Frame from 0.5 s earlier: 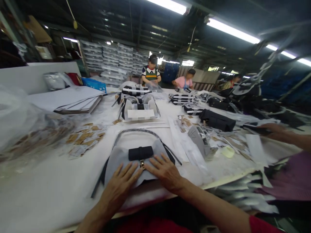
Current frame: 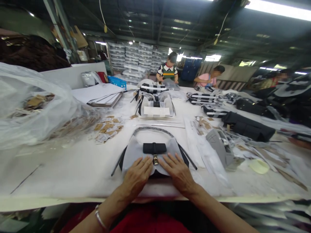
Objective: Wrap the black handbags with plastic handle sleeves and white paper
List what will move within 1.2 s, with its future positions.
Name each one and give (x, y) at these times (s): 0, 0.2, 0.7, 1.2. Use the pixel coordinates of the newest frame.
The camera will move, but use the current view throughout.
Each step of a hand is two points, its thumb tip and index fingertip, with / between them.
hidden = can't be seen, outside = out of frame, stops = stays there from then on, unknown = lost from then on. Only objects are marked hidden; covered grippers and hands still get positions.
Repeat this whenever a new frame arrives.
left hand: (148, 169)/(154, 163) (143, 172)/(154, 166) (146, 167)/(153, 160) (148, 174)/(158, 169)
right hand: (170, 168)/(159, 161) (172, 170)/(158, 162) (164, 171)/(158, 161) (166, 172)/(160, 163)

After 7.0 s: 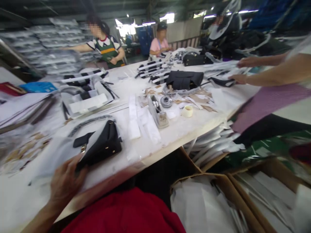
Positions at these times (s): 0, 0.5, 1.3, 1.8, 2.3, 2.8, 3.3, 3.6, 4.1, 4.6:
black handbag with white wrap: (90, 144) (82, 148) (72, 152) (74, 151) (75, 155) (77, 152) (74, 152) (72, 152) (76, 151) (76, 152)
wide white paper strip: hidden hidden (118, 104) (57, 118) (86, 143) (56, 136) (82, 152) (77, 153) (77, 156) (77, 157)
left hand: (85, 163)/(81, 156) (82, 166)/(82, 155) (74, 170)/(81, 157) (77, 169)/(80, 159) (79, 170)/(85, 161) (80, 169)/(86, 162) (79, 172)/(84, 163) (76, 174)/(80, 164) (79, 170)/(78, 158) (66, 176)/(76, 172)

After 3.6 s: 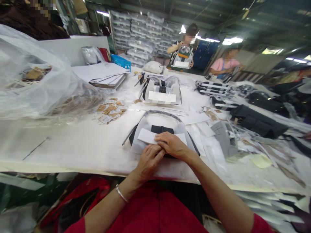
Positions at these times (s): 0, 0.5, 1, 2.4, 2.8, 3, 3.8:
left hand: (160, 156)/(166, 151) (158, 153)/(164, 144) (150, 152)/(157, 153) (156, 150)/(157, 151) (154, 152)/(163, 141) (157, 151)/(162, 146) (156, 146)/(163, 143)
right hand: (159, 143)/(153, 141) (169, 144)/(166, 139) (169, 149)/(165, 142) (176, 152)/(166, 141) (173, 151)/(163, 143) (172, 151)/(163, 145) (164, 152)/(164, 141)

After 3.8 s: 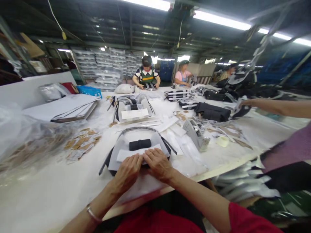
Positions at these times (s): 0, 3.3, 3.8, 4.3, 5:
long narrow white paper strip: hidden hidden (232, 179) (157, 161) (156, 162)

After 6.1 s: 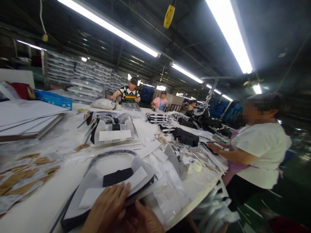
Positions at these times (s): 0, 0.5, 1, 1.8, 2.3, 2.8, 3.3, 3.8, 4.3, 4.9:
wide white paper strip: (114, 191) (112, 192) (116, 190) (113, 190) (109, 193) (112, 193) (111, 193) (111, 194) (111, 195) (112, 199)
long narrow white paper strip: (134, 199) (132, 196) (137, 194) (104, 218) (112, 211) (113, 215) (112, 215) (108, 222) (110, 218) (109, 222)
left hand: (113, 205)/(130, 186) (112, 200)/(128, 183) (117, 199)/(129, 186) (114, 207)/(126, 188) (110, 208)/(119, 192) (112, 210)/(121, 192) (113, 208)/(121, 193) (114, 210)/(121, 194) (113, 206)/(119, 199) (114, 220)/(122, 199)
right hand: (137, 200)/(135, 200) (127, 201)/(128, 192) (132, 196)/(130, 196) (127, 188)/(123, 196) (154, 189)/(152, 195) (153, 189)/(156, 192) (152, 188)/(155, 191) (122, 215)/(121, 194) (131, 203)/(123, 192) (132, 202)/(124, 199)

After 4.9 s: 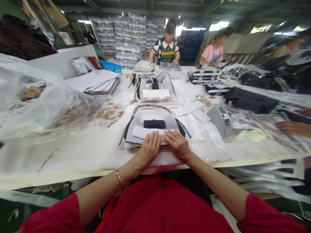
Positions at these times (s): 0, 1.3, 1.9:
black handbag with white wrap: (154, 129) (150, 126) (147, 125)
wide white paper strip: (154, 134) (150, 124) (145, 124)
long narrow white paper strip: (153, 144) (149, 134) (142, 134)
left hand: (156, 145)/(161, 136) (154, 131)/(157, 125) (145, 131)/(152, 126)
right hand: (168, 140)/(162, 136) (161, 130)/(160, 128) (159, 136)/(156, 128)

